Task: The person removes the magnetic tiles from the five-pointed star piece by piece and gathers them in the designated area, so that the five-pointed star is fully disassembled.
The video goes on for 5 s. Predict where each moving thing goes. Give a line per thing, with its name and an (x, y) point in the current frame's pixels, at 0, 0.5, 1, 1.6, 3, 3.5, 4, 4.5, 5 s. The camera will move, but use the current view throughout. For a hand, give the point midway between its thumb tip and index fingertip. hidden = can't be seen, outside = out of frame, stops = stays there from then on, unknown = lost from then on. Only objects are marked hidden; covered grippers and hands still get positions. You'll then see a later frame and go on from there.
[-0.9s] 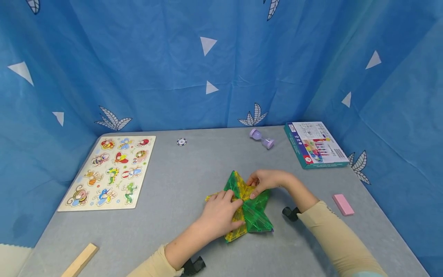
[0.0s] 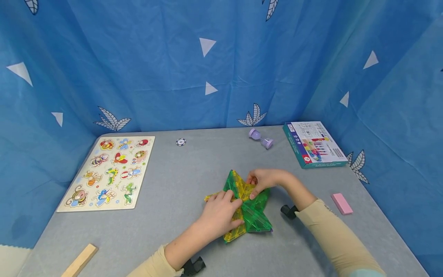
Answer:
yellow right-triangle magnetic tile: (250, 191) (251, 190) (252, 190) (258, 188) (267, 155) (273, 164) stops
green right-triangle magnetic tile: (258, 201) (258, 201) (260, 203) (255, 199) (229, 182) (223, 174) (226, 169) (222, 160) (186, 161)
yellow equilateral magnetic tile: hidden hidden hidden hidden (234, 175) (228, 167) (232, 164) (231, 154) (241, 155)
left hand: (243, 217) (243, 217) (244, 216) (242, 215) (226, 181) (219, 175) (222, 171) (215, 162) (184, 155)
right hand: (249, 193) (250, 192) (253, 194) (258, 187) (267, 152) (273, 160) (245, 167) (238, 158) (247, 152)

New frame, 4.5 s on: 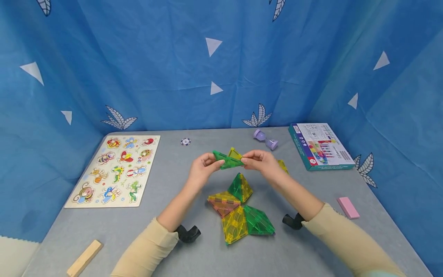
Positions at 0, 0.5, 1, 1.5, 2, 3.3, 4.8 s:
green right-triangle magnetic tile: (226, 160) (190, 160) (184, 172) stops
yellow equilateral magnetic tile: (235, 154) (245, 155) (247, 159) stops
green right-triangle magnetic tile: (260, 217) (260, 217) (260, 217) (260, 217) (260, 217) (261, 220) (247, 165)
green right-triangle magnetic tile: (255, 225) (255, 225) (255, 225) (255, 225) (255, 225) (253, 225) (208, 175)
left hand: (219, 162) (189, 154) (182, 165) (183, 160) (242, 209) (244, 217) (205, 177)
right hand: (242, 158) (251, 153) (254, 153) (255, 147) (255, 200) (250, 217) (249, 155)

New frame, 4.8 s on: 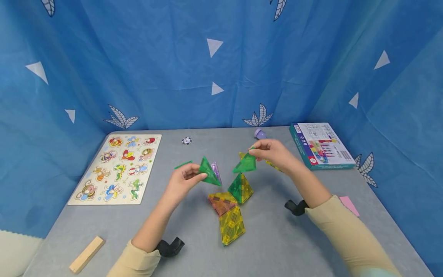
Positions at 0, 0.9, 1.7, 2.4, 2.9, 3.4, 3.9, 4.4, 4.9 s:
green right-triangle magnetic tile: (246, 163) (214, 160) stops
green right-triangle magnetic tile: (208, 173) (203, 167) (199, 164) (168, 206) (166, 201) stops
purple triangular magnetic tile: (215, 171) (210, 165) (263, 151) (298, 196) stops
yellow right-triangle magnetic tile: (246, 189) (246, 189) (246, 189) (246, 189) (246, 189) (246, 189) (247, 190) (247, 189) (249, 180)
green right-triangle magnetic tile: (236, 187) (236, 187) (236, 187) (236, 187) (236, 187) (238, 185) (237, 184) (238, 184) (240, 174)
left hand: (205, 175) (200, 170) (193, 163) (171, 203) (186, 187) (237, 183) (242, 188) (244, 192) (239, 174)
right hand: (249, 153) (224, 146) (268, 151) (302, 196) (293, 183) (250, 184) (241, 183) (243, 182) (246, 171)

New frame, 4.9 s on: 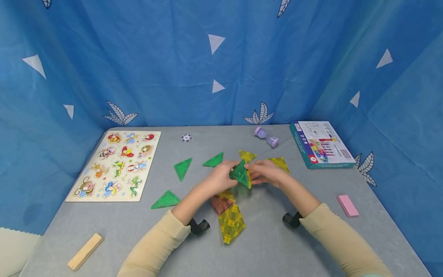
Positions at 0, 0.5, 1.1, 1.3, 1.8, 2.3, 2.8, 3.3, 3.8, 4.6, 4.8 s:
yellow right-triangle magnetic tile: (249, 178) (247, 171) (270, 183) (268, 188) stops
green right-triangle magnetic tile: (240, 173) (237, 168) (222, 164) (223, 167) (227, 170) (231, 172) (239, 167) (230, 177) stops
purple triangular magnetic tile: hidden hidden (230, 168) (231, 170) (233, 176) (229, 182) (201, 182) (191, 222) stops
yellow right-triangle magnetic tile: (228, 196) (228, 196) (228, 196) (228, 196) (228, 196) (228, 196) (228, 196) (228, 196) (228, 196) (226, 205) (227, 205)
left hand: (239, 173) (234, 165) (219, 165) (219, 167) (224, 170) (227, 172) (200, 174) (198, 215) (206, 205) (234, 217) (232, 218)
right hand: (246, 169) (246, 167) (266, 175) (262, 182) (242, 174) (235, 175) (245, 166) (237, 174) (244, 180) (240, 223) (241, 223)

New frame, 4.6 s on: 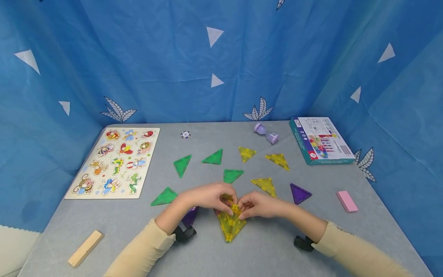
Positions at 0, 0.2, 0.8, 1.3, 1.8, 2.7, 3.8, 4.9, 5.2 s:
yellow right-triangle magnetic tile: (236, 223) (237, 223) (276, 211) (305, 223) (303, 230) stops
yellow right-triangle magnetic tile: (225, 224) (226, 224) (226, 222) (228, 221) (229, 221) (239, 217) (252, 187) (263, 214) (261, 215)
green equilateral magnetic tile: hidden hidden (236, 225) (238, 221) (239, 222) hidden (247, 197) (204, 186) (202, 186)
pink triangular magnetic tile: hidden hidden hidden (218, 212) (219, 212) (220, 221) (224, 226) stops
yellow right-triangle magnetic tile: (226, 202) (226, 202) (225, 201) (226, 201) (226, 200) (211, 218) (217, 218) stops
left hand: (233, 214) (232, 215) (231, 214) (232, 212) (233, 211) (230, 212) (240, 198) (202, 182) (200, 179)
right hand: (240, 220) (241, 220) (285, 209) (315, 218) (267, 207) (236, 214) (257, 182) (257, 211) (257, 206)

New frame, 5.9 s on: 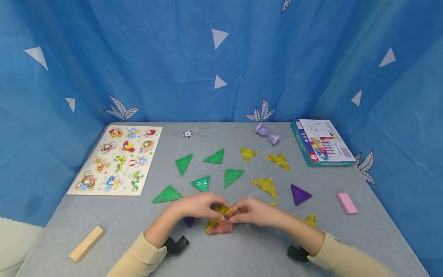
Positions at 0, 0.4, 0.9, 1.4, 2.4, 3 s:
pink triangular magnetic tile: (223, 226) (237, 224) (240, 204) (226, 218) stops
yellow right-triangle magnetic tile: (217, 215) (226, 224) (204, 203) (203, 189) (218, 162) (203, 140)
yellow equilateral magnetic tile: hidden hidden (213, 200) (209, 187) (234, 163) (242, 139)
left hand: (228, 219) (228, 221) (204, 200) (199, 190) (213, 159) (197, 135)
right hand: (230, 223) (235, 214) (245, 195) (229, 207) (239, 166) (248, 138)

